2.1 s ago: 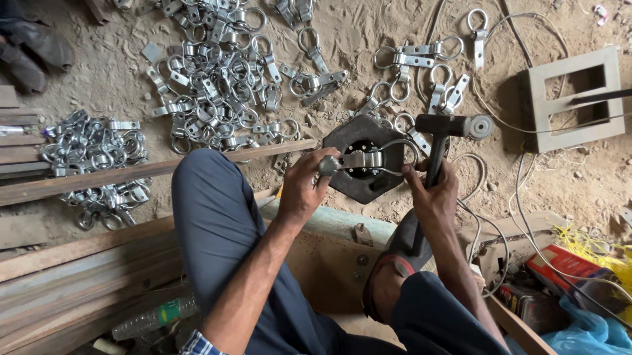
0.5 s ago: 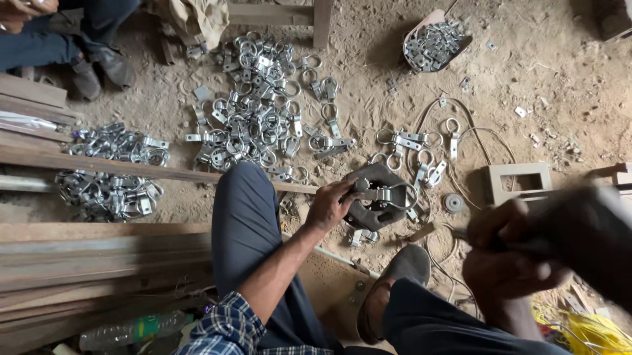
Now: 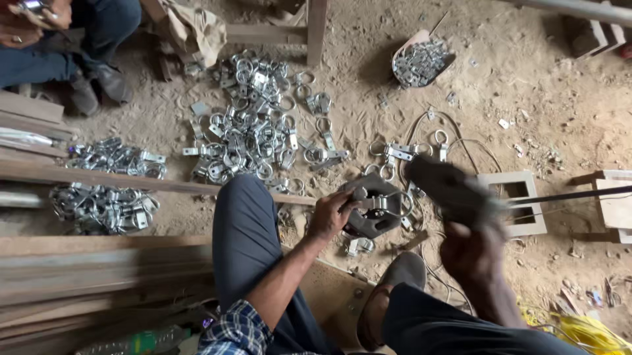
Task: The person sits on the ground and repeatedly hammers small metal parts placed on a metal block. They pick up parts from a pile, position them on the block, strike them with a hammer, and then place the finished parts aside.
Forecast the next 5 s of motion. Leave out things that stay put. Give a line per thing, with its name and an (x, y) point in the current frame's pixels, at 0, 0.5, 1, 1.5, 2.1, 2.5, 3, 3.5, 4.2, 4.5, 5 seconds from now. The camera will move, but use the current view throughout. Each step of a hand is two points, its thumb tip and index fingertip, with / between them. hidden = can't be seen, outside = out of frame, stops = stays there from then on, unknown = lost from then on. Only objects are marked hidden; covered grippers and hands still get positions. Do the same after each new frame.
black hammer: (458, 197) (431, 178) (415, 187) (435, 205) (422, 228) (424, 228) (443, 244) (428, 242) (529, 232) (392, 188) (386, 186)
steel punch: (357, 196) (357, 198) (354, 193) (318, 171) (336, 184) (342, 181) (366, 190) (363, 187) (357, 192) (356, 196) (349, 195)
left hand: (356, 201)/(356, 191) (358, 203)/(357, 189) (353, 197)/(352, 187) (331, 178)/(330, 177) (348, 191)/(349, 184) (352, 187)/(352, 181) (363, 197)/(363, 183) (367, 195)/(366, 188) (357, 197)/(357, 182) (356, 202)/(357, 186) (354, 198)/(352, 186)
right hand: (428, 221)/(434, 205) (442, 198)/(431, 216) (421, 186)/(417, 203) (442, 211)/(428, 227) (423, 240)/(411, 255) (428, 242)/(415, 260) (413, 250)/(412, 258) (426, 272)/(428, 269) (444, 216)/(431, 221) (392, 214)/(398, 217) (400, 217)/(402, 222)

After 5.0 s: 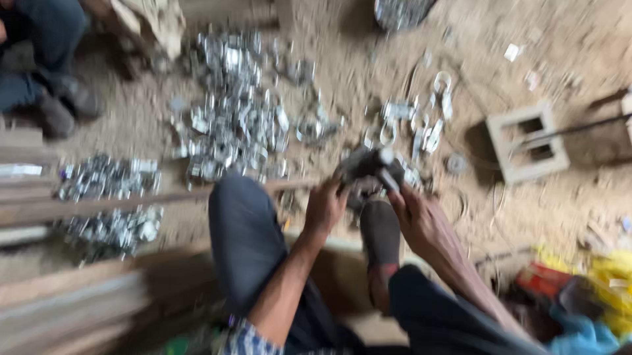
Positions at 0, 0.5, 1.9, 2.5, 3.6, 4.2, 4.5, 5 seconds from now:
black hammer: (380, 170) (409, 204) (441, 181) (454, 186) (400, 191) (393, 196) (397, 195) (391, 187)
steel punch: (345, 182) (329, 176) (353, 181) (355, 182) (356, 193) (319, 171) (330, 168) (353, 167)
left hand: (350, 185)/(346, 172) (343, 180)/(340, 172) (351, 188)/(350, 171) (356, 191)/(352, 176) (363, 195)/(361, 181) (335, 171)/(334, 166) (347, 167)/(345, 160) (353, 175)/(351, 161)
right hand: (399, 202)/(403, 206) (424, 221)/(407, 240) (433, 211)/(436, 207) (437, 209)/(444, 198) (397, 220)/(403, 197) (396, 238)/(401, 215) (407, 217)/(399, 221) (396, 213)/(398, 209)

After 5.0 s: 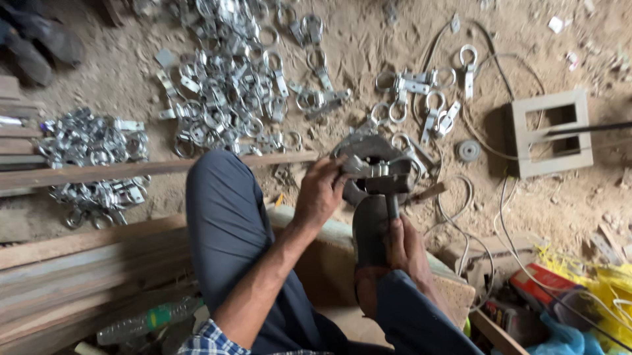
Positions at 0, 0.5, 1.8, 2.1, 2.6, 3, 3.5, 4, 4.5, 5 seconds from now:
black hammer: (391, 195) (389, 172) (387, 203) (392, 206) (396, 204) (395, 203) (393, 201) (381, 195) (385, 198) (386, 196)
steel punch: (351, 166) (346, 178) (351, 178) (347, 182) (348, 184) (347, 181) (349, 184) (346, 176) (355, 178) (358, 176)
left hand: (350, 176)/(349, 159) (355, 182)/(352, 171) (349, 193)/(359, 166) (358, 185)/(360, 171) (356, 188)/(357, 174) (357, 185)/(357, 173) (356, 189)/(358, 169) (340, 181)/(349, 163) (350, 181)/(354, 164) (350, 182)/(353, 163)
right hand: (393, 228)/(396, 219) (394, 213)/(393, 214) (395, 230)/(392, 227) (401, 229)/(394, 235) (404, 227)/(396, 235) (403, 224)/(393, 237) (401, 223)/(393, 237) (391, 218)/(383, 225) (380, 220)/(381, 225) (381, 218)/(378, 228)

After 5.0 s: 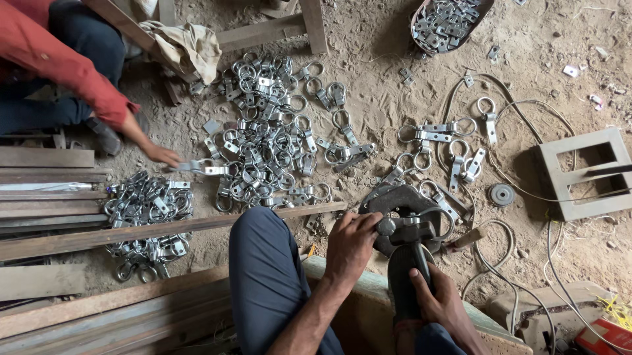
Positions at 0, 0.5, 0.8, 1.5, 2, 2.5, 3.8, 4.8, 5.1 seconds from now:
black hammer: (416, 247) (424, 229) (422, 208) (432, 211) (431, 208) (423, 205) (440, 273) (406, 232) (406, 232)
right hand: (412, 270)/(411, 280) (415, 258)/(415, 254) (394, 235)/(408, 231) (403, 231)/(417, 233) (400, 231)/(414, 232) (389, 235)/(409, 229) (447, 312)/(452, 293) (449, 270)/(446, 240) (466, 277)/(450, 257)

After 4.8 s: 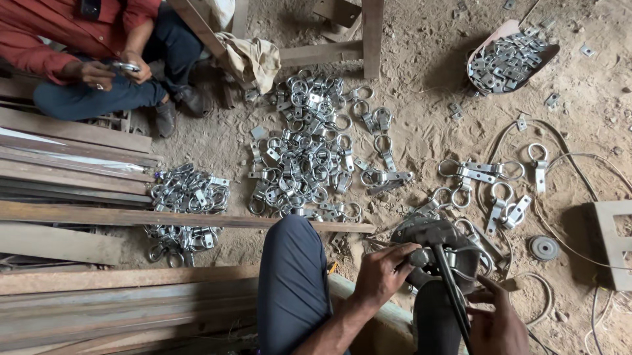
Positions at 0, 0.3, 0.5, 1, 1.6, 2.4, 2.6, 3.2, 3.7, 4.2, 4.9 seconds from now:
steel punch: (417, 258) (416, 257) (417, 256) (395, 249) (504, 251) (443, 179) (441, 186) (504, 199) (493, 201) (486, 199) (485, 203)
left hand: (417, 261)/(416, 245) (416, 258)/(416, 245) (414, 256)/(416, 243) (417, 255)/(414, 248) (537, 299)/(524, 257) (426, 175)/(440, 164) (427, 175)/(432, 172) (492, 198)/(494, 189) (493, 207)/(486, 190) (488, 208)/(478, 194) (480, 218)/(492, 198)
right hand: (482, 312)/(483, 280) (500, 324)/(485, 299) (508, 329)/(490, 314) (474, 327)/(458, 313) (433, 308)/(410, 288) (365, 308)/(355, 282) (375, 306)/(357, 277) (390, 160)/(392, 139) (392, 188)/(396, 191) (401, 183)/(402, 184) (415, 181)/(415, 177)

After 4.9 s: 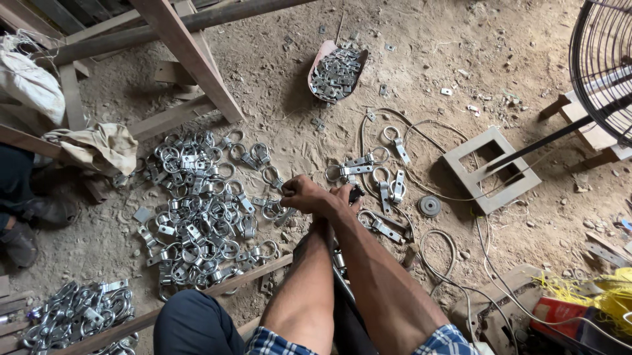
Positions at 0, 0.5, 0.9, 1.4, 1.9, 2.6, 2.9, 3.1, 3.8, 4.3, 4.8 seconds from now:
steel punch: (354, 194) (357, 203) (360, 195) (354, 195) (353, 194) (363, 202) (360, 195) (360, 199) (366, 201) (365, 206) (363, 206)
left hand: (356, 208)/(358, 188) (350, 207)/(338, 195) (352, 211)/(335, 206) (359, 204)/(335, 205) (352, 202)/(330, 204) (353, 197)/(333, 200) (360, 203)/(336, 203) (364, 204)/(336, 203) (371, 203)/(336, 200) (358, 205)/(329, 201) (339, 215)/(331, 199)
right hand: (283, 203)/(284, 199) (291, 203)/(299, 196) (296, 187)/(307, 184) (293, 204)/(293, 207) (307, 189)/(311, 193) (320, 189)/(321, 191) stops

